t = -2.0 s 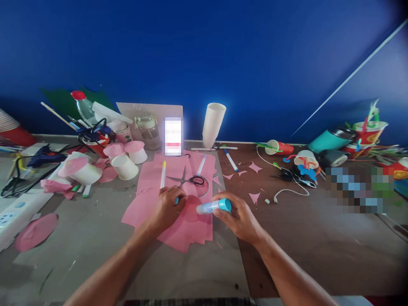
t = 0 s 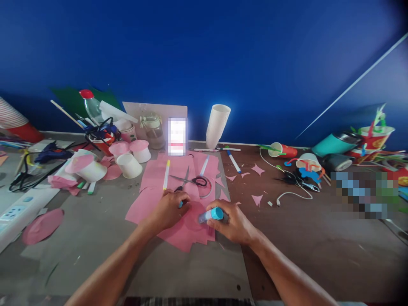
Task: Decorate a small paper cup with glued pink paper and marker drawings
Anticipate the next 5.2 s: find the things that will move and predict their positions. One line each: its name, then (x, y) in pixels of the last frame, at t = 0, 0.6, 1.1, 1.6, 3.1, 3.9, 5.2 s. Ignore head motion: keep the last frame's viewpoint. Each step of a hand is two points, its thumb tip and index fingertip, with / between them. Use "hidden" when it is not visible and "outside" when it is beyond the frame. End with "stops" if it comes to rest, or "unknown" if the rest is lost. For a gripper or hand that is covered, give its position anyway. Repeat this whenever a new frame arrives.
blue glue stick: (211, 215) (199, 225) (197, 229) (214, 206) (210, 209) (198, 214) (208, 209)
blue glue stick cap: (180, 204) (181, 207) (179, 204) (175, 196) (180, 203) stops
pink paper circle: (195, 213) (194, 215) (192, 213) (191, 204) (195, 211) (193, 208) (195, 218)
left hand: (188, 203)/(188, 207) (186, 207)/(185, 213) (184, 205)/(182, 211) (185, 192)/(183, 199) (186, 202)/(186, 209) (189, 201)/(184, 208) (184, 205)/(180, 211)
right hand: (207, 220)/(206, 215) (196, 233)/(194, 225) (193, 239)/(191, 225) (221, 206)/(213, 203) (206, 212)/(206, 207) (193, 221)/(193, 212) (207, 214)/(206, 206)

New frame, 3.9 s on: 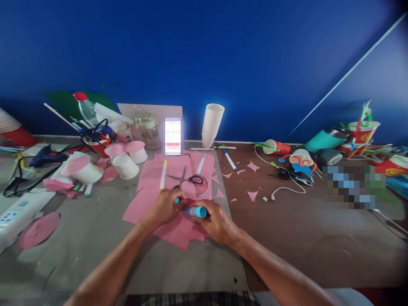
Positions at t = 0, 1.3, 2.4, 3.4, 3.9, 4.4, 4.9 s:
blue glue stick: (195, 212) (205, 206) (202, 217) (204, 216) (193, 222) (210, 207) (199, 220)
pink paper circle: (191, 207) (192, 215) (190, 213) stops
right hand: (191, 218)/(190, 210) (203, 210)/(202, 204) (198, 221)/(198, 214) (199, 220)/(200, 214) (192, 231)/(188, 221) (210, 208)/(210, 204) (194, 228)/(191, 219)

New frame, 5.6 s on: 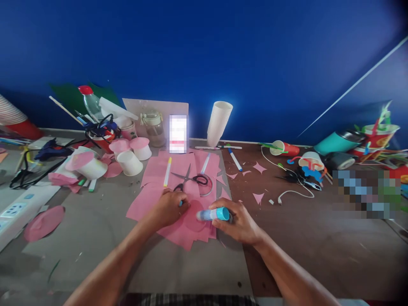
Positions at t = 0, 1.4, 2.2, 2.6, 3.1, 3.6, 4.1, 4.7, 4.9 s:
blue glue stick: (213, 214) (229, 186) (230, 185) (227, 187) (219, 193) (217, 194) (204, 201) (197, 204) (198, 206)
blue glue stick cap: (181, 203) (175, 195) (169, 187) (165, 183) (178, 186) (179, 188) (187, 205) (180, 204) (183, 205)
pink paper circle: (195, 216) (194, 202) (189, 198) (186, 200) (186, 200) (186, 200) hidden hidden hidden
left hand: (186, 202)/(182, 209) (185, 189)/(180, 198) (180, 180)/(178, 188) (171, 175)/(170, 174) (176, 187)/(179, 177) (182, 191)/(183, 181) (200, 213)/(206, 197) (200, 211)/(198, 203) (201, 212)/(200, 204)
right hand: (210, 220)/(209, 211) (243, 183)/(235, 183) (244, 183)/(235, 183) (242, 186)/(231, 182) (237, 202)/(223, 190) (232, 204)/(222, 191) (220, 210)/(205, 201) (202, 218)/(203, 213) (200, 219)/(204, 210)

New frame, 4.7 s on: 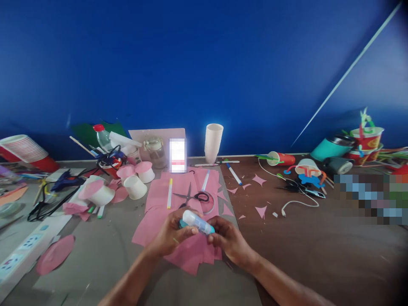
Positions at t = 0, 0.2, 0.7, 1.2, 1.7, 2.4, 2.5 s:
blue glue stick cap: (183, 224) (185, 224) (186, 226) (185, 227) (187, 227) (183, 206) (187, 210)
left hand: (201, 229)/(200, 221) (202, 230)/(202, 222) (204, 234)/(203, 224) (204, 236)/(204, 225) (206, 237)/(204, 227) (180, 205)/(184, 197) (183, 208)/(188, 201)
right hand: (205, 237)/(207, 232) (203, 239)/(207, 229) (203, 243)/(209, 233) (204, 247)/(204, 236) (204, 246)/(200, 232) (204, 240)/(198, 233) (204, 239)/(198, 232)

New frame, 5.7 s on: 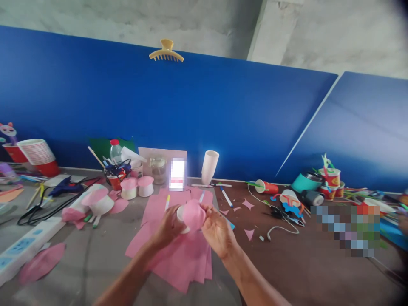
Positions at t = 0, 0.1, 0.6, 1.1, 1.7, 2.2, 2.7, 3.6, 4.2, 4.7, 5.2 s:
pink paper circle: (194, 215) (190, 217) (190, 221) (191, 225) (195, 225) (196, 224) (198, 221) (195, 226) (193, 229) (193, 225) (193, 223)
small white paper cup: (183, 219) (184, 225) (190, 230) (193, 236) (195, 239) (195, 238) (195, 236) (195, 237) (192, 235) (193, 234) (194, 233)
left hand: (184, 224)/(182, 207) (185, 227)/(184, 209) (191, 234)/(184, 205) (193, 238)/(187, 207) (194, 242)/(188, 207) (196, 242)/(190, 209) (197, 241)/(188, 208) (198, 243)/(188, 207) (192, 240)/(189, 208) (194, 239)/(186, 208) unknown
right hand: (207, 208)/(202, 206) (202, 209)/(198, 208) (196, 216)/(194, 212) (194, 222)/(192, 215) (197, 216)/(194, 219) (198, 215)/(192, 217) (200, 213)/(197, 212) (196, 223)/(194, 209) (190, 236)/(185, 219) (195, 227)/(194, 207) (202, 219)/(194, 207)

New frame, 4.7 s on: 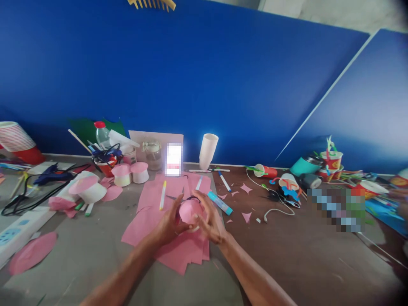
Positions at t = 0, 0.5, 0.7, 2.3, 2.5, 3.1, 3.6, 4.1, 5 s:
pink paper circle: (190, 211) (190, 210) (189, 211) (200, 201) (201, 201) (202, 209) stops
small white paper cup: (190, 220) (190, 220) (190, 222) (191, 213) (190, 211) (193, 219) stops
right hand: (192, 214)/(190, 193) (199, 207)/(190, 194) (194, 209)/(188, 196) (200, 198)/(194, 196) unknown

